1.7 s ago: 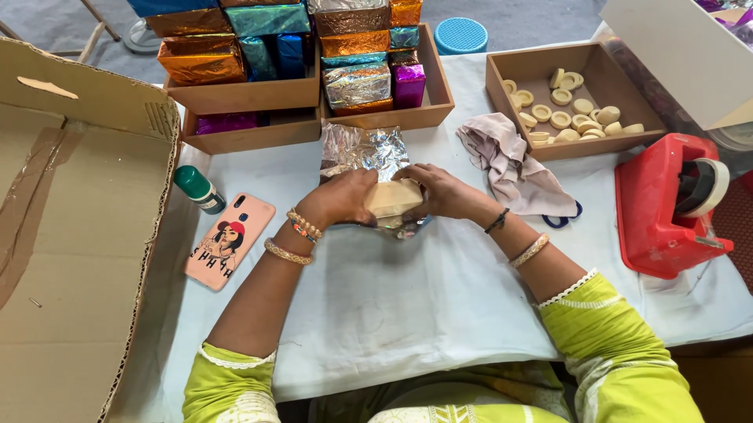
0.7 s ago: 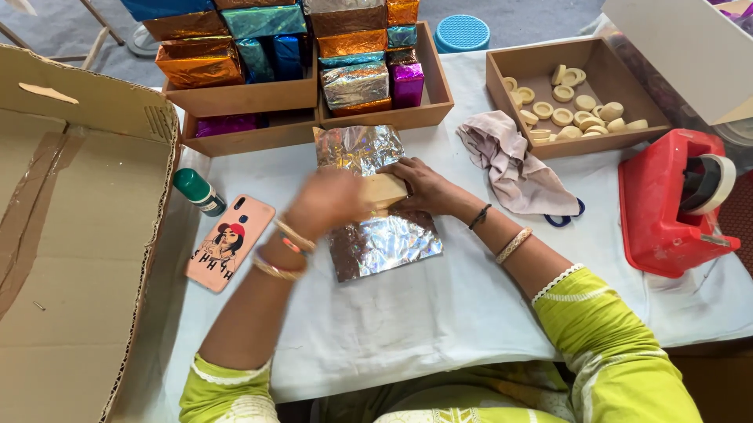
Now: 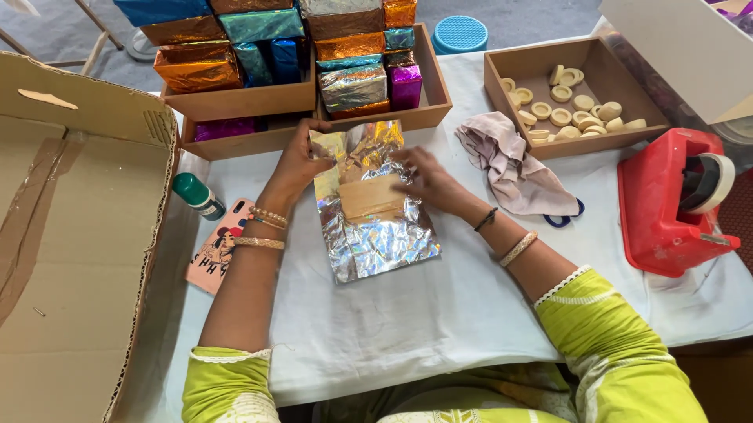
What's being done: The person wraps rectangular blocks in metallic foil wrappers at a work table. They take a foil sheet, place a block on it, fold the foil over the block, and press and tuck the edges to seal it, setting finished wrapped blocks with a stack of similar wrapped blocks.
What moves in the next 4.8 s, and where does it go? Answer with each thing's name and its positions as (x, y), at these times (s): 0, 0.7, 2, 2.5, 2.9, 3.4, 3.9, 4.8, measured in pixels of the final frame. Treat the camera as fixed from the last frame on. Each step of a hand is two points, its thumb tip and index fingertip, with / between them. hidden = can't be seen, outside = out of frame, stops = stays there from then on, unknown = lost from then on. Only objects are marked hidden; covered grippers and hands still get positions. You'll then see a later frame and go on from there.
wooden block: (372, 197) (378, 212) hidden hidden hidden hidden hidden hidden
left hand: (336, 163)/(331, 130) (338, 210)/(351, 201) (349, 218)/(366, 183) (352, 224)/(358, 186) (341, 222)/(344, 195) (347, 190)/(335, 181) (367, 216)/(356, 180) (362, 219)/(356, 180)
right hand: (394, 199)/(388, 161) (408, 191)/(404, 172) (417, 207)/(414, 193) (410, 212)/(411, 196) (408, 210)/(407, 203) (412, 210)/(405, 203) (414, 214)/(412, 203) (395, 212)/(383, 183)

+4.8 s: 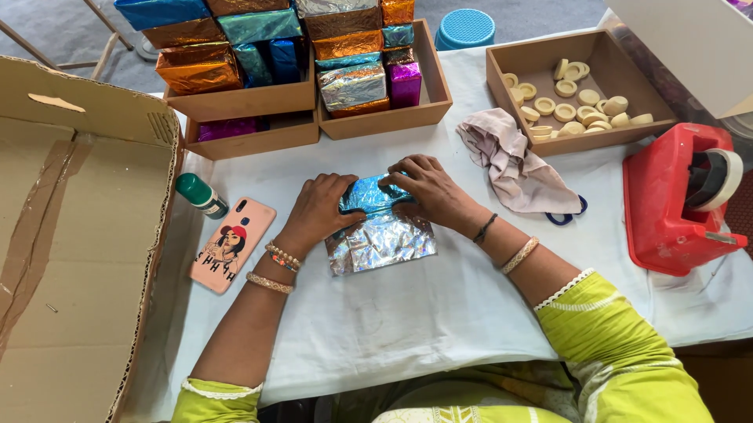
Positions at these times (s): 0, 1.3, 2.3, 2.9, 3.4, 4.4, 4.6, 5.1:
left hand: (363, 219)/(356, 180) (345, 215)/(359, 178) (341, 217)/(359, 188) (342, 215)/(358, 188) (355, 218)/(357, 188) stops

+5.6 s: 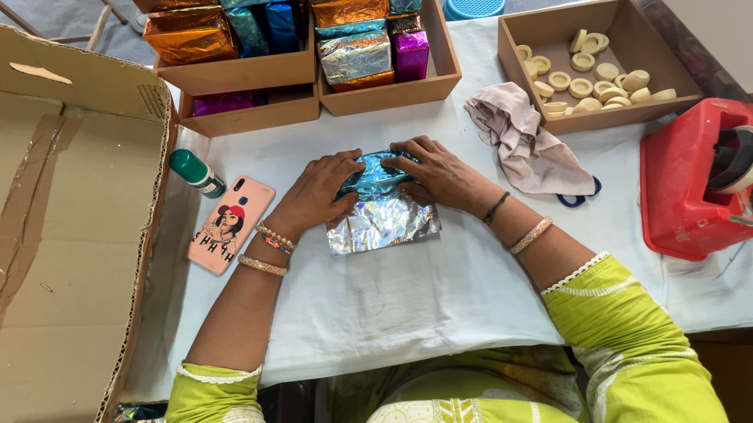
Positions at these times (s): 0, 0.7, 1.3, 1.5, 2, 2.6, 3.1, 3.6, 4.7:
right hand: (403, 192)/(383, 163) (401, 190)/(383, 161) (404, 187)/(388, 165) (411, 186)/(399, 170) (406, 187)/(406, 171) (415, 185)/(410, 171) (418, 173)/(419, 162) (413, 217)/(404, 193) (409, 193)/(409, 184)

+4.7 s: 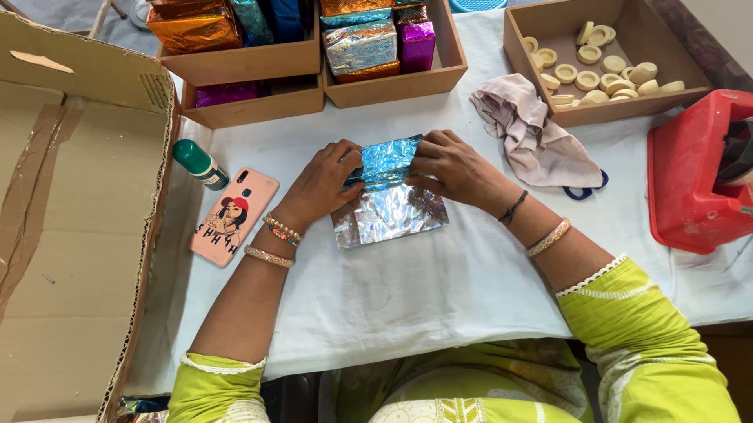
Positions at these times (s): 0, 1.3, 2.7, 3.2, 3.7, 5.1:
blue and silver foil sheet: (389, 190) (387, 178) (388, 188) (386, 190) (375, 185) (369, 168)
right hand: (412, 186)/(413, 177) (410, 194)/(414, 189) (406, 176)/(415, 164) (409, 179)/(404, 163) (400, 240)/(388, 219) (389, 148)/(392, 140)

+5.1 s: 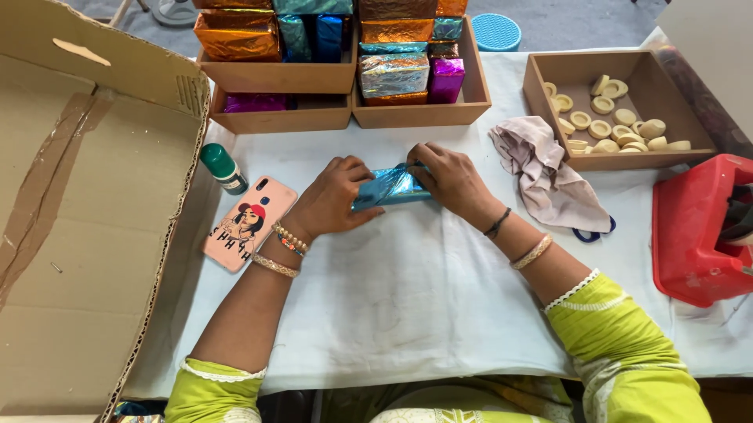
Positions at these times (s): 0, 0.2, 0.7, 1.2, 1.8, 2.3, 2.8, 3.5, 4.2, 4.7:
left hand: (380, 214)/(373, 189) (371, 195)/(364, 186) (367, 188)/(358, 181) (368, 188)/(364, 178) (368, 189)/(366, 178) (367, 188)/(365, 180) (367, 187)/(362, 181) (365, 187)/(359, 175) (357, 182)/(367, 170) (352, 183)/(371, 172)
right hand: (411, 169)/(415, 161) (408, 168)/(414, 160) (412, 165)/(416, 159) (419, 161)/(422, 146) (417, 167)/(419, 153) (419, 164)/(420, 151) (418, 161)/(422, 153) (419, 162)/(420, 151) (418, 162)/(419, 154) (418, 162)/(410, 158)

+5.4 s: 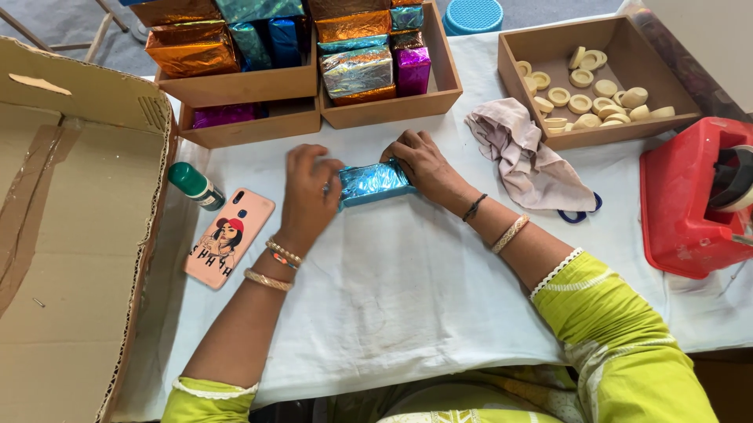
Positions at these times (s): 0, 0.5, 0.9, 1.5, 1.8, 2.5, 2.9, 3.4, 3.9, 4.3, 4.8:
blue and silver foil sheet: (373, 182) (388, 181) (392, 182) (389, 179) (391, 174) (389, 179) (382, 184) (387, 178) (388, 179) stops
left hand: (335, 180)/(341, 169) (379, 203)/(375, 164) (373, 200)/(392, 188) (373, 195)/(396, 198) (369, 195)/(391, 193) (376, 203)/(376, 175) (380, 206)/(369, 169) (370, 197)/(386, 185) (370, 200)/(385, 189) (367, 198)/(390, 193) (371, 202)/(381, 183)
right hand: (398, 162)/(385, 160) (399, 156)/(391, 155) (417, 144)/(410, 139) (409, 176)/(397, 158) (421, 152)/(414, 145) (407, 169)/(401, 154) (394, 198)/(379, 158) (402, 189)/(388, 160) (395, 180)/(390, 160) (395, 184)/(392, 163) (399, 190)/(393, 167)

